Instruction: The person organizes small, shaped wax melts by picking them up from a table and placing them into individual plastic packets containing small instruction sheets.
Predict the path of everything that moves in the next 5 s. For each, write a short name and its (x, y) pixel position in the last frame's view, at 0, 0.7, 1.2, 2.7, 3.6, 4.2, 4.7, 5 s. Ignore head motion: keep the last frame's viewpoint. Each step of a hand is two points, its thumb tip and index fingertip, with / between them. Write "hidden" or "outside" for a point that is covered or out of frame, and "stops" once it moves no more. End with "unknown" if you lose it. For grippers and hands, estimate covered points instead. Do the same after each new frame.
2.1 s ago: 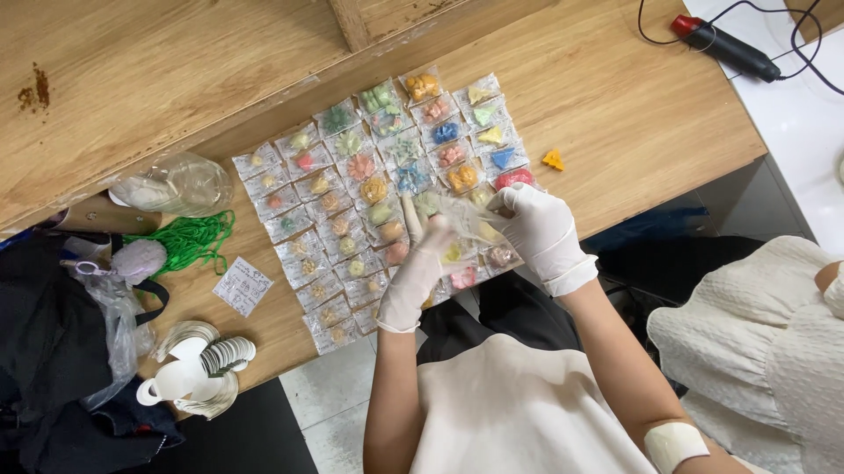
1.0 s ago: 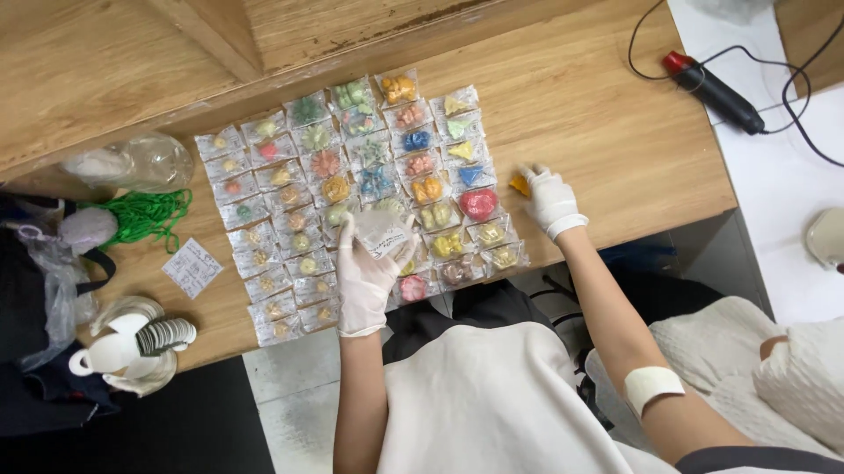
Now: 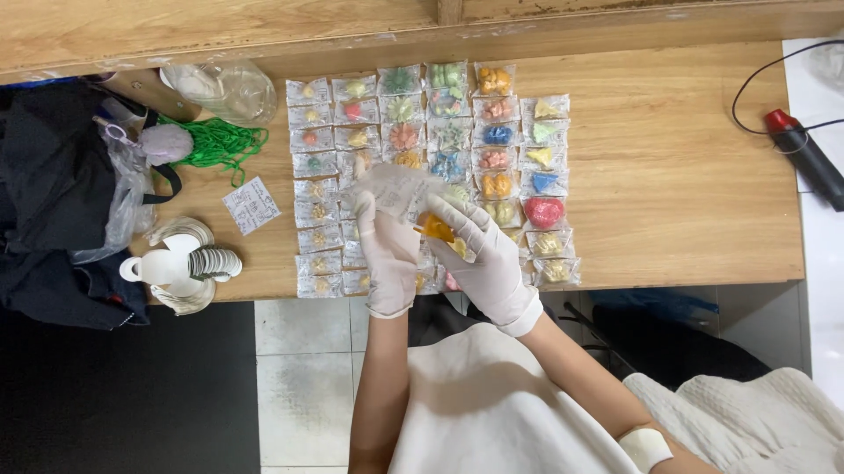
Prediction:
orange tree-shaped wax melt: (437, 229) (411, 229) (407, 244) (406, 246) hidden hidden hidden hidden
clear plastic packet with instruction sheet: (398, 195) (406, 215) (410, 244) (432, 228) (463, 233) (471, 232) (467, 259) (453, 273)
left hand: (364, 201)/(372, 168) (364, 206)/(372, 169) (375, 258)/(391, 228) (408, 222)/(413, 216) (443, 256)/(445, 230) (445, 227)/(432, 187) (448, 258)/(452, 240) (441, 272)/(432, 245)
right hand: (434, 246)/(435, 203) (421, 252)/(428, 218) (423, 256)/(423, 239) (469, 256)/(465, 243) (484, 206)/(490, 205) (495, 201)/(499, 165) (494, 223)/(491, 203) (464, 274)/(458, 263)

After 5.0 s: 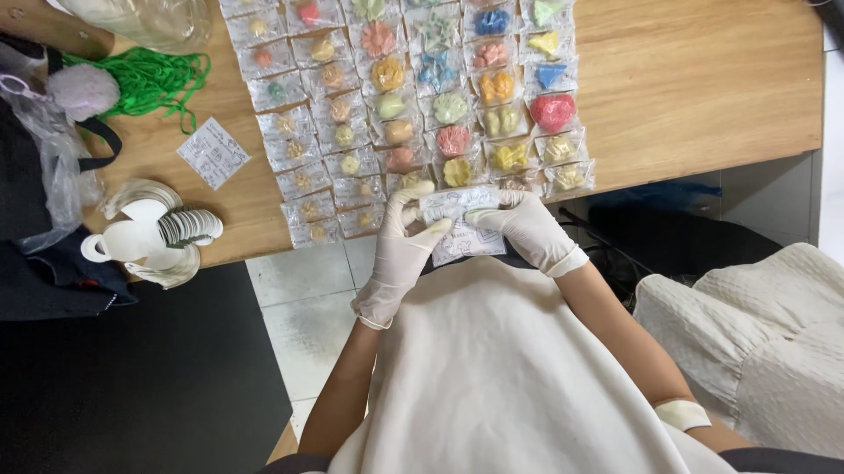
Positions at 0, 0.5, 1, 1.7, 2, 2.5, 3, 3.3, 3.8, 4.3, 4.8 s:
orange tree-shaped wax melt: hidden hidden hidden (478, 228) (480, 208) outside outside outside outside hidden hidden
clear plastic packet with instruction sheet: (463, 221) (470, 264) (486, 265) (478, 225) (480, 205) outside outside outside outside hidden hidden
left hand: (448, 221)/(435, 193) (446, 257)/(452, 251) (469, 278)/(477, 251) (465, 222)/(470, 219) (468, 200)/(471, 194) (407, 207)/(403, 192) (394, 267)/(386, 255) (402, 255)/(394, 243) (412, 254)/(403, 241) (516, 194)/(516, 175) (489, 169)/(497, 147)
right hand: (474, 220)/(465, 208) (483, 253)/(474, 247) (491, 262)/(483, 255) (497, 226)/(487, 208) (499, 199)/(493, 189) outside outside outside outside (575, 143)/(578, 129) (546, 178)/(567, 158)

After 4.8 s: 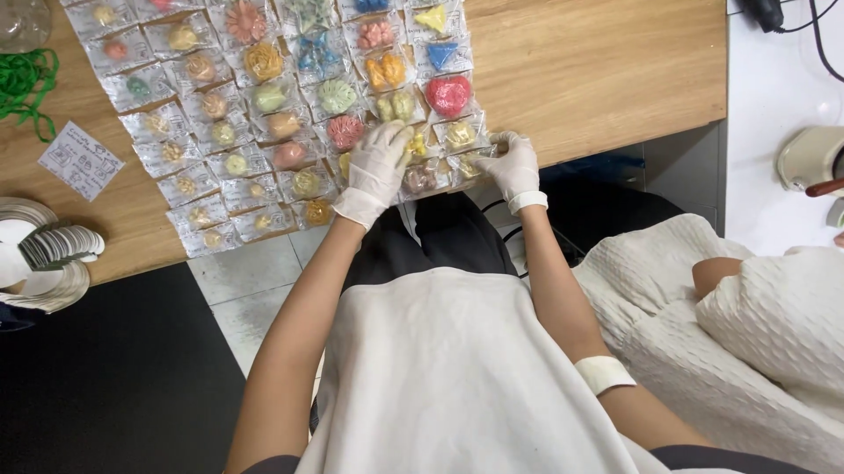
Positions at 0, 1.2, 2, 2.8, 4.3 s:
packet with round red wax melt: (448, 93) (448, 93) (443, 103) (444, 114) (452, 113)
left hand: (408, 156)/(414, 132) (418, 189)/(435, 157) (410, 193)/(419, 148) (451, 145)/(427, 82) (446, 146)/(430, 99)
right hand: (473, 163)/(494, 141) (452, 168)/(449, 138) (437, 129)/(430, 92) (444, 98)/(443, 90) (447, 106)/(464, 94)

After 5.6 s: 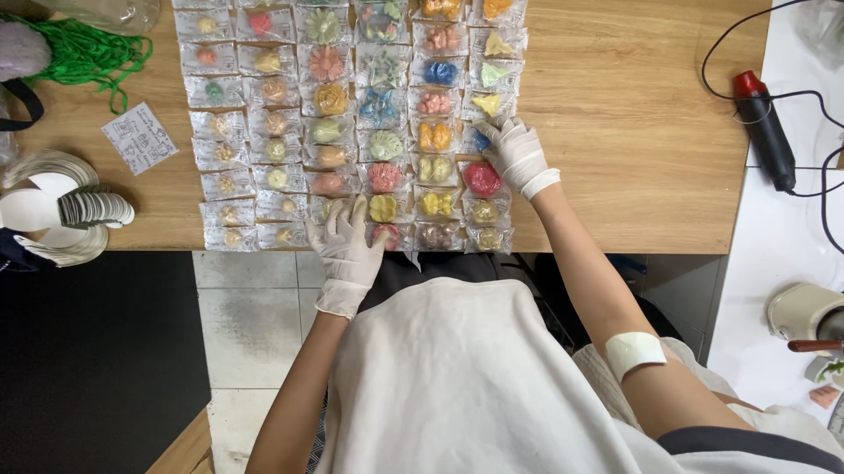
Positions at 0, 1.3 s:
right hand: (488, 154)/(478, 122) (482, 111)/(478, 88)

